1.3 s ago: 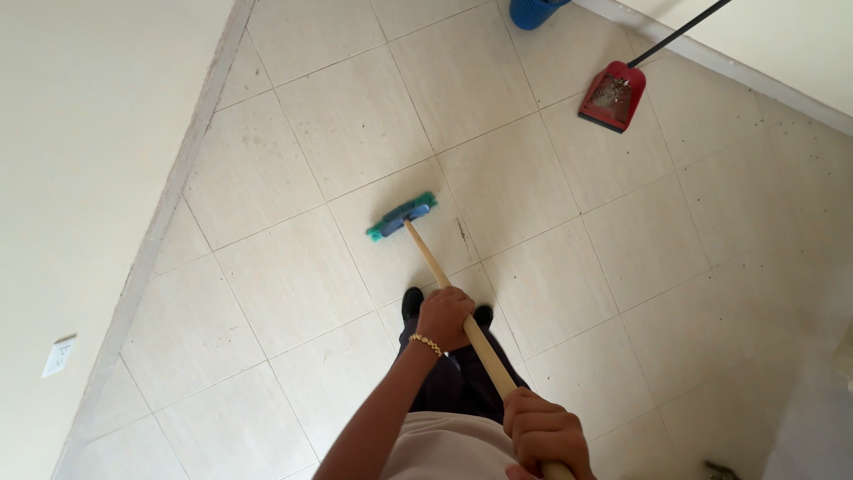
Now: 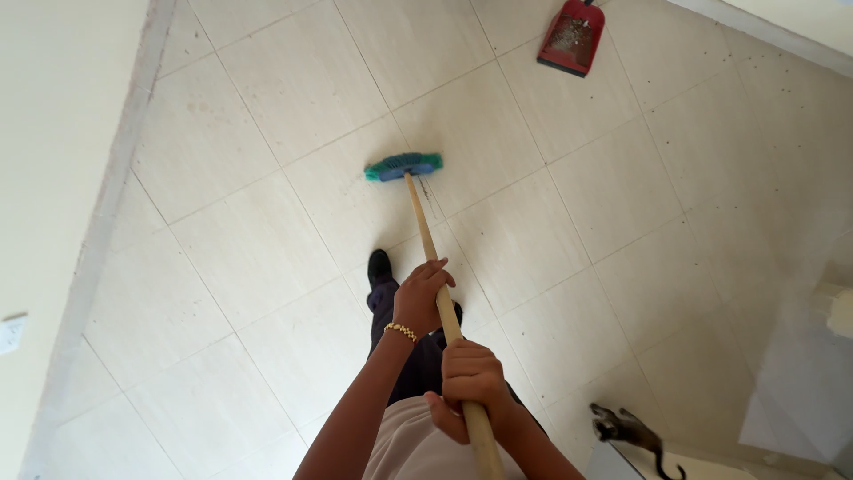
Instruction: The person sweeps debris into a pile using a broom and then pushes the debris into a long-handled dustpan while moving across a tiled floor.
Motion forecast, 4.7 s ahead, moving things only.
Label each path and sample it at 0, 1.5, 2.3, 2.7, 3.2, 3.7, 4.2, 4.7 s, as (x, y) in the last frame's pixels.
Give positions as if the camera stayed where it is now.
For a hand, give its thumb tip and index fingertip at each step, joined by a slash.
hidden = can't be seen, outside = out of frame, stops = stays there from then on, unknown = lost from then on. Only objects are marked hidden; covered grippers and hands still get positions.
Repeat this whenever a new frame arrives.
wooden-handled broom with green bristles: (428, 243) (410, 271) (386, 328) (373, 348) (152, 398) (133, 424) (88, 443) (18, 414)
left hand: (447, 297)/(448, 287) (445, 298)/(440, 290) (430, 333)/(419, 328) (433, 344)/(420, 354) (252, 362)/(239, 372) (252, 396)/(234, 390) (225, 419)/(219, 415) (143, 385)/(113, 373)
right hand: (430, 393)/(463, 403) (479, 424)/(499, 422) outside outside outside outside outside outside

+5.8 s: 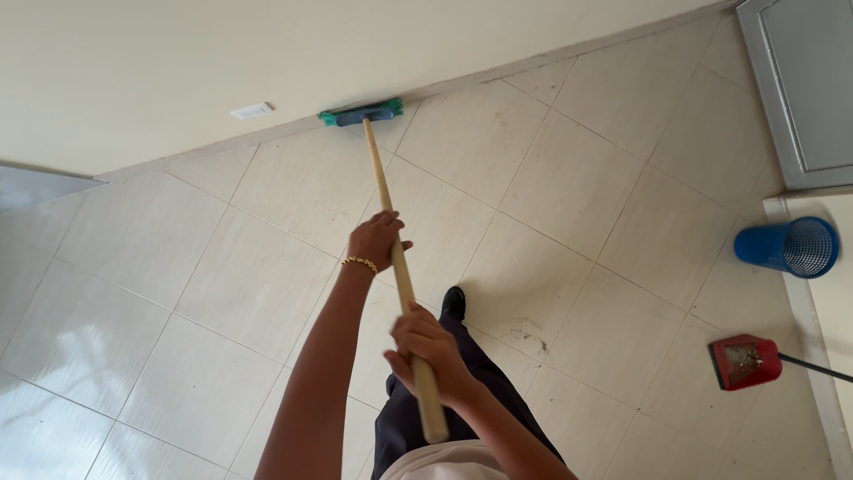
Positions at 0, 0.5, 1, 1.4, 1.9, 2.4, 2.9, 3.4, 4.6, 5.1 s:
wooden-handled broom with green bristles: (385, 199) (436, 217) (433, 218) (329, 166) (367, 195) (406, 171) (429, 148) (455, 239) (462, 270) (473, 255)
left hand: (410, 245)/(401, 231) (451, 272)/(445, 252) (466, 270)/(455, 272) (376, 222)/(369, 224) (402, 257)/(399, 256) (433, 246)/(423, 245) (438, 226)/(429, 212) (471, 300)/(458, 300) (479, 349)/(477, 343) (458, 299)/(469, 269)
right hand: (381, 354)/(407, 362) (453, 373)/(489, 380) (502, 406)/(528, 404) (362, 317)/(397, 318) (365, 327)/(395, 325) (415, 329)/(445, 348) (409, 271)/(436, 284) (450, 425)/(486, 438) (506, 476)/outside (474, 407)/(503, 418)

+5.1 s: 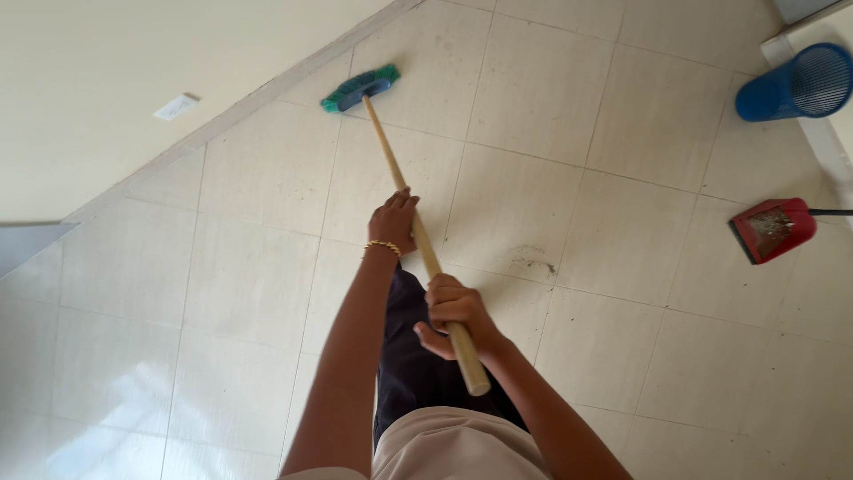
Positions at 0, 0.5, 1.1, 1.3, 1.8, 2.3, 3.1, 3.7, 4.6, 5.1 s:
wooden-handled broom with green bristles: (399, 179) (463, 278) (439, 310) (402, 287) (431, 342) (442, 348) (509, 396) (517, 436) (593, 379) (690, 427)
left hand: (415, 236)/(417, 201) (488, 313)/(479, 313) (465, 361)/(460, 362) (429, 323)/(423, 319) (456, 375)/(444, 372) (445, 402)/(447, 398) (518, 410)/(507, 408) (533, 417)/(524, 421) (608, 384)/(597, 389) (679, 439)/(665, 443)
right hand: (418, 329)/(451, 332) outside outside outside outside outside outside outside outside outside

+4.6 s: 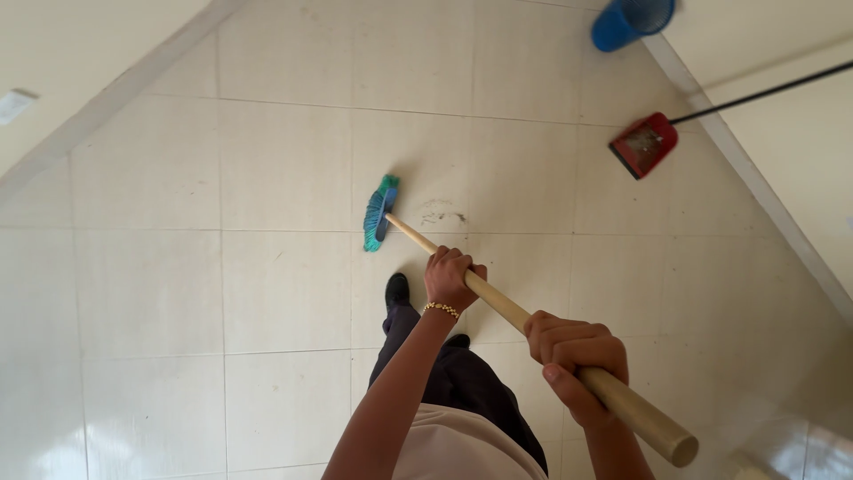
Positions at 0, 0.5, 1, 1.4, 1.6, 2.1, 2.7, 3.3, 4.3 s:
wooden-handled broom with green bristles: (432, 248) (530, 275) (539, 271) (536, 288) (558, 336) (577, 393) (551, 355) (437, 232) outside
left hand: (475, 269)/(468, 277) (548, 307)/(537, 313) (526, 313)/(518, 304) (507, 324)/(507, 294) (530, 370)/(530, 344) (550, 426)/(546, 411) (539, 376)/(521, 377) (460, 263)/(440, 272) (452, 39)/(438, 40)
right hand: (546, 371)/(578, 380) (637, 430)/(664, 448) outside (565, 458)/outside outside outside outside outside outside

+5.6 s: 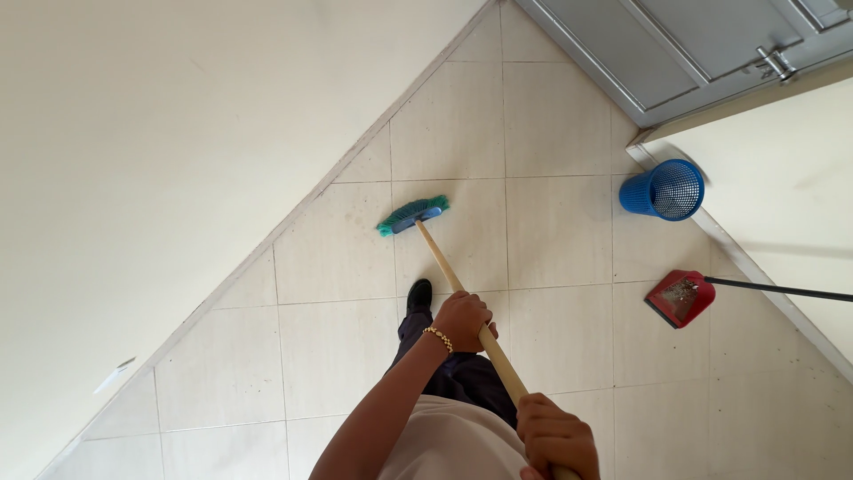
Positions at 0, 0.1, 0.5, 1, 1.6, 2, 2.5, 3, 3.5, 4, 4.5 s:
wooden-handled broom with green bristles: (453, 280) (451, 277) (406, 241) (464, 278) (481, 167) (508, 214) (518, 255) (497, 259) (517, 366) (505, 377) (502, 437)
left hand: (492, 329)/(479, 332) (490, 330)/(477, 331) (437, 279)/(430, 280) (499, 321)/(488, 324) (473, 226)/(480, 202) (489, 273)/(503, 251) (522, 305)/(514, 307) (483, 303)/(489, 286) (504, 392)/(506, 386) (487, 391)/(495, 385) (492, 445)/(494, 437)
right hand: (518, 465)/(555, 464) (523, 473)/(560, 471) (456, 394)/(481, 395) (536, 443)/(558, 440) (490, 289)/(506, 299) (528, 324)/(541, 337) (551, 431)/(580, 438) (500, 425)/(530, 430) outside outside outside

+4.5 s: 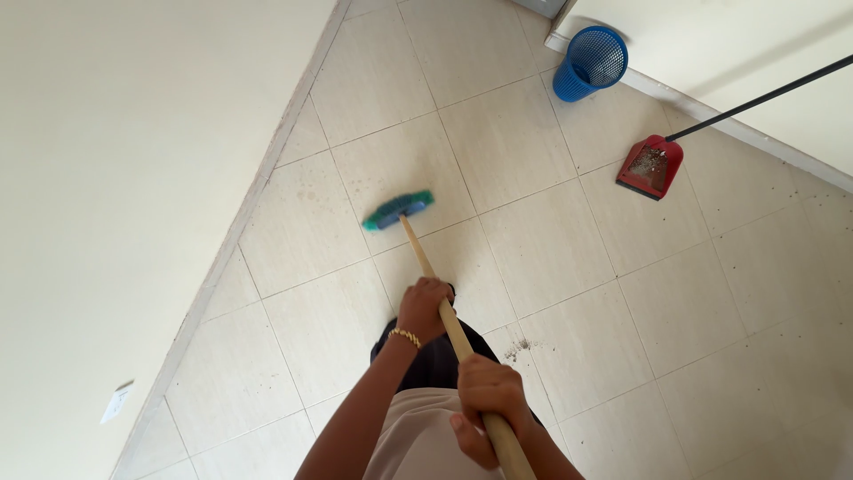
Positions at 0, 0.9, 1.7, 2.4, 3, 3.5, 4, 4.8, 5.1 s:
wooden-handled broom with green bristles: (428, 269) (403, 284) (427, 374) (454, 416) outside (421, 435) outside outside outside
left hand: (450, 309)/(449, 300) (409, 319)/(418, 297) (446, 417)/(439, 411) (463, 430)/(463, 424) outside (432, 433)/(431, 415) outside (452, 475)/(455, 452) outside
right hand: (458, 416)/(489, 420) (382, 426)/(395, 433) outside outside outside outside outside outside outside

